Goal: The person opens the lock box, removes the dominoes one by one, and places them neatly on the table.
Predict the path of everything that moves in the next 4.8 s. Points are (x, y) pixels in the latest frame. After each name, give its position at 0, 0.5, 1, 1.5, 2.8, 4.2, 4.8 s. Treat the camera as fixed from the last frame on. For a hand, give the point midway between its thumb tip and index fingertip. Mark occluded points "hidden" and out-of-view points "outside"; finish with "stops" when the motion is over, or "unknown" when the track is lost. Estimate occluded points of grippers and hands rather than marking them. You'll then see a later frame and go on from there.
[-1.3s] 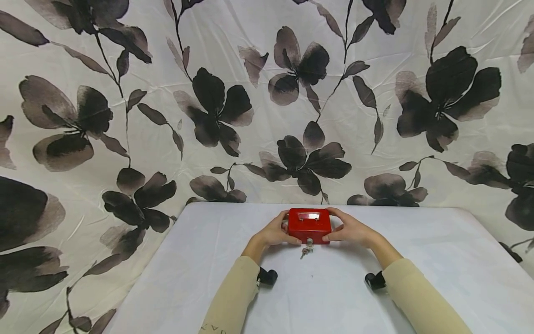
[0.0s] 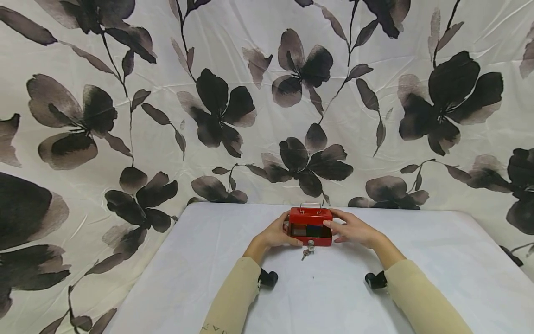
right hand: (317, 215) (317, 210) (317, 206) (319, 203) (319, 198) (320, 200) (323, 205)

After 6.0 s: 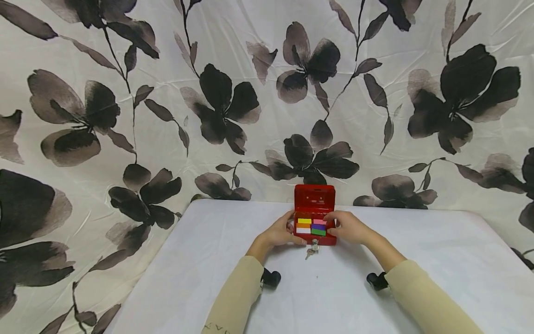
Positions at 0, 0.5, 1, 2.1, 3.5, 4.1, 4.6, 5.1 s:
green domino: (319, 232) (318, 233) (318, 234) (317, 233) (315, 229) (317, 224) (322, 222) (330, 221)

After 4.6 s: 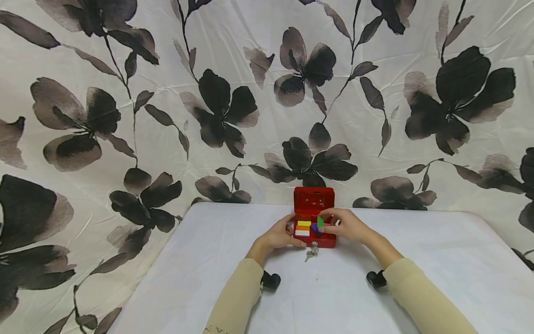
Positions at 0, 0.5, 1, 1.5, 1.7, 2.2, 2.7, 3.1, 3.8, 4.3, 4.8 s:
green domino: (320, 224) (329, 223) (343, 223) (348, 225) (346, 226) (346, 227) (346, 227) (346, 227) (346, 227) (346, 227) hidden
right hand: (311, 223) (319, 222) (332, 223) (337, 225) (336, 227) (335, 228) (335, 227) (338, 227) (333, 222) (320, 225) (314, 226)

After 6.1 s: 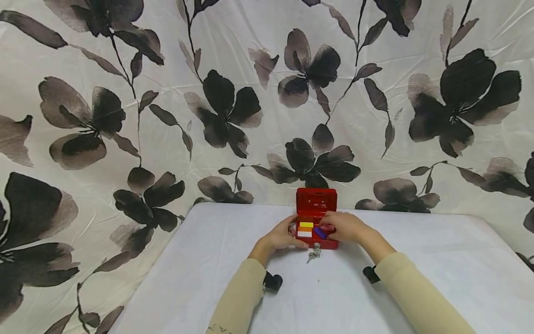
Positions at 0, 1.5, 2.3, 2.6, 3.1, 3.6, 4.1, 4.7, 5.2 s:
purple domino: (320, 233) (321, 234) (320, 234) (320, 234) (321, 230) (324, 227) (330, 225) (347, 225) (357, 227)
right hand: (314, 232) (312, 233) (311, 234) (310, 234) (311, 229) (315, 227) (320, 225) (336, 226) (346, 228)

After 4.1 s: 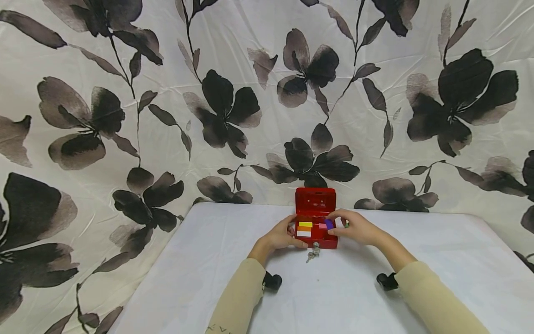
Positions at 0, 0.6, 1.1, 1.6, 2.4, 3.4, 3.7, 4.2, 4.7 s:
purple domino: (330, 225) (346, 224) (356, 227) stops
right hand: (319, 225) (335, 225) (345, 228) stops

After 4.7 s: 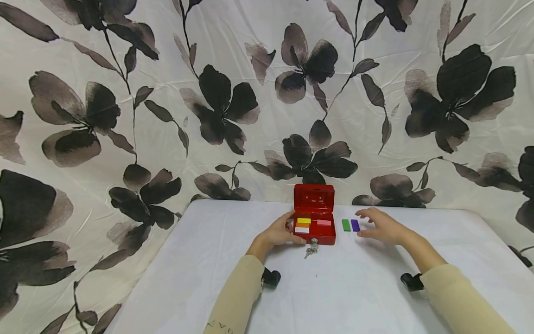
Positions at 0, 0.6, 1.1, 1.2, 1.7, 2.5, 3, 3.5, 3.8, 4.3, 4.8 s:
right hand: (346, 223) (327, 221) (317, 224) (316, 224) (315, 226) (313, 225) stops

